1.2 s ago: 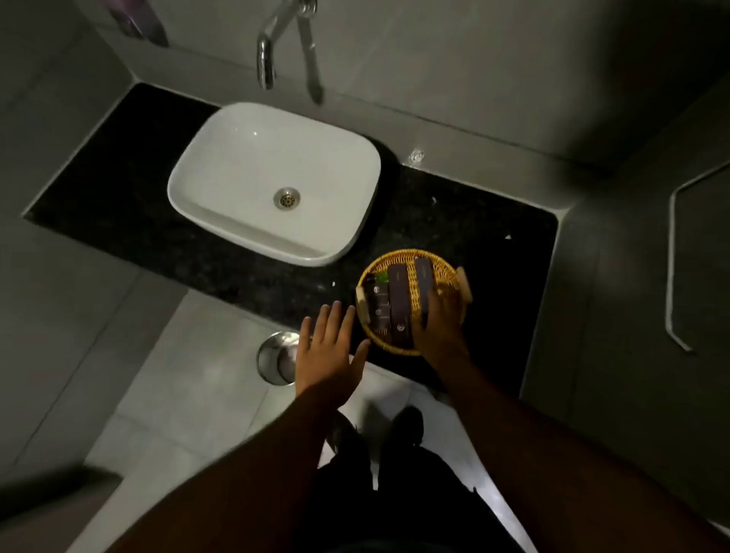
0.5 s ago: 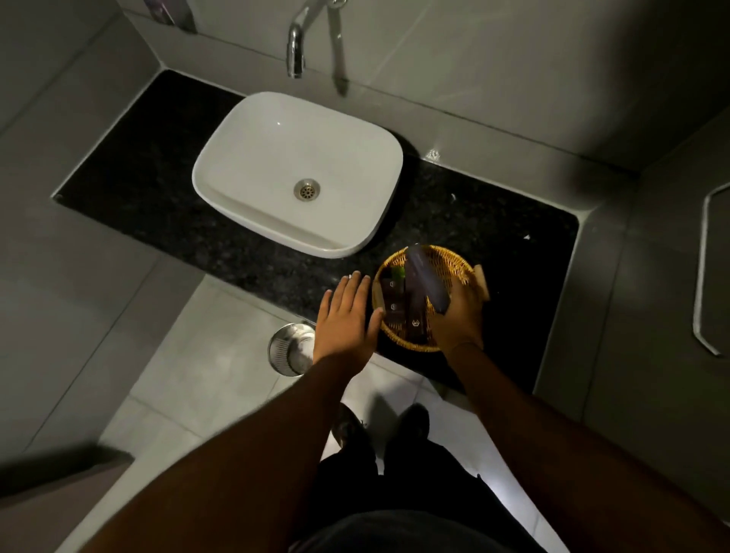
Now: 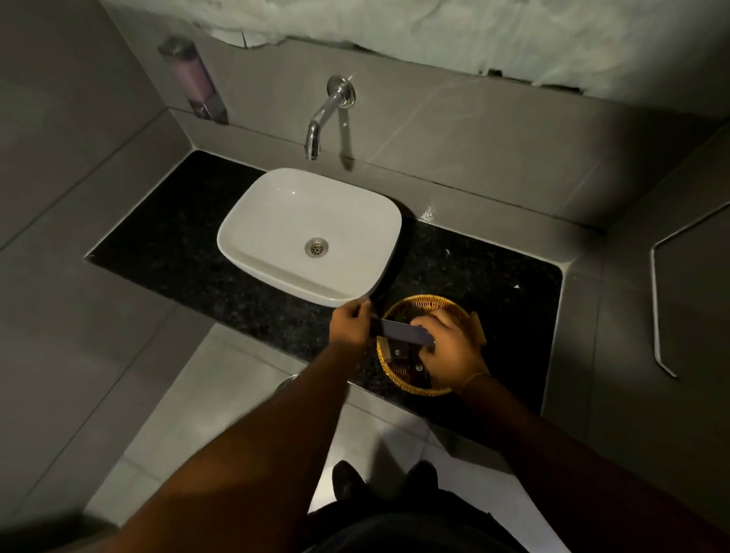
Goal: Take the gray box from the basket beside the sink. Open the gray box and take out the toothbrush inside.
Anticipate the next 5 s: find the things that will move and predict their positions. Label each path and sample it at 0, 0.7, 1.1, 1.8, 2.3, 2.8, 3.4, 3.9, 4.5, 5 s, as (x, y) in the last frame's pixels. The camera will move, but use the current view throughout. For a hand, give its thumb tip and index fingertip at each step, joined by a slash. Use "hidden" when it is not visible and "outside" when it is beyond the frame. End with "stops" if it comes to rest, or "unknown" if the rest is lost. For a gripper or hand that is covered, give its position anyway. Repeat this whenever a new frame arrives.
gray cardboard box: (400, 332) (402, 320) (403, 322) (386, 314) (355, 320) (377, 321) (388, 321) (380, 312) (401, 293) (354, 347)
small blue and white toothpaste tube: hidden hidden hidden hidden hidden hidden hidden (428, 338) (423, 338) (415, 349)
left hand: (366, 304)/(372, 307) (365, 311)/(377, 325) (365, 311)/(377, 326) (355, 299)/(371, 319) (351, 312)/(364, 317) (354, 344)/(370, 321) (387, 325)/(395, 312) (359, 309)/(365, 291) (405, 285)/(397, 257) (318, 363)/(322, 341)
right hand: (429, 350)/(415, 329) (420, 336)/(416, 314) (420, 336)/(415, 315) (393, 339)/(395, 319) (373, 296)/(373, 314) (399, 296)/(393, 311) (417, 325)/(399, 339) (428, 309)/(409, 324) (429, 318)/(405, 329) (407, 342)/(405, 337)

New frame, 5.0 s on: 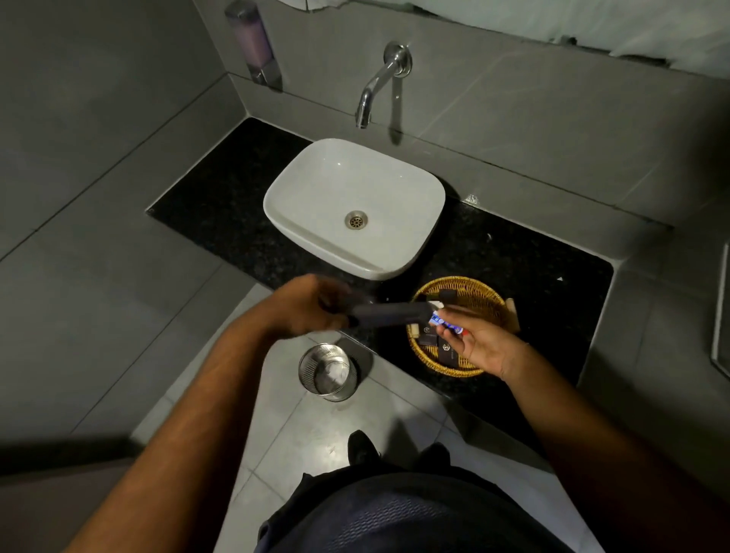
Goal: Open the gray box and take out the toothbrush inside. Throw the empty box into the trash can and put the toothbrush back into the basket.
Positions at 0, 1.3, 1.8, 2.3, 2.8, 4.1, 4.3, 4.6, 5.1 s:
gray cardboard box: (386, 314) hidden hidden (325, 351) hidden hidden hidden hidden hidden
white toothbrush: hidden (376, 365) (380, 340) (447, 318) (461, 309) (469, 326) stops
small blue and white toothpaste tube: (446, 324) (404, 373) (404, 350) (476, 324) (501, 325) (490, 329) (486, 331) (483, 333) (485, 326)
left hand: (350, 323)/(355, 304) (308, 398)/(294, 390) (302, 340)/(309, 346) (442, 321)/(452, 313) (452, 318)/(449, 319) (466, 334)/(459, 335) (465, 330)/(462, 332) (471, 328)/(466, 330) (470, 324)/(465, 331)
right hand: (439, 316)/(437, 311) (406, 369)/(403, 369) (407, 346)/(404, 344) (467, 320)/(471, 318) (507, 318)/(505, 316) (488, 340)/(493, 339) (490, 341)/(494, 343) (493, 338)/(493, 342) (496, 333)/(501, 342)

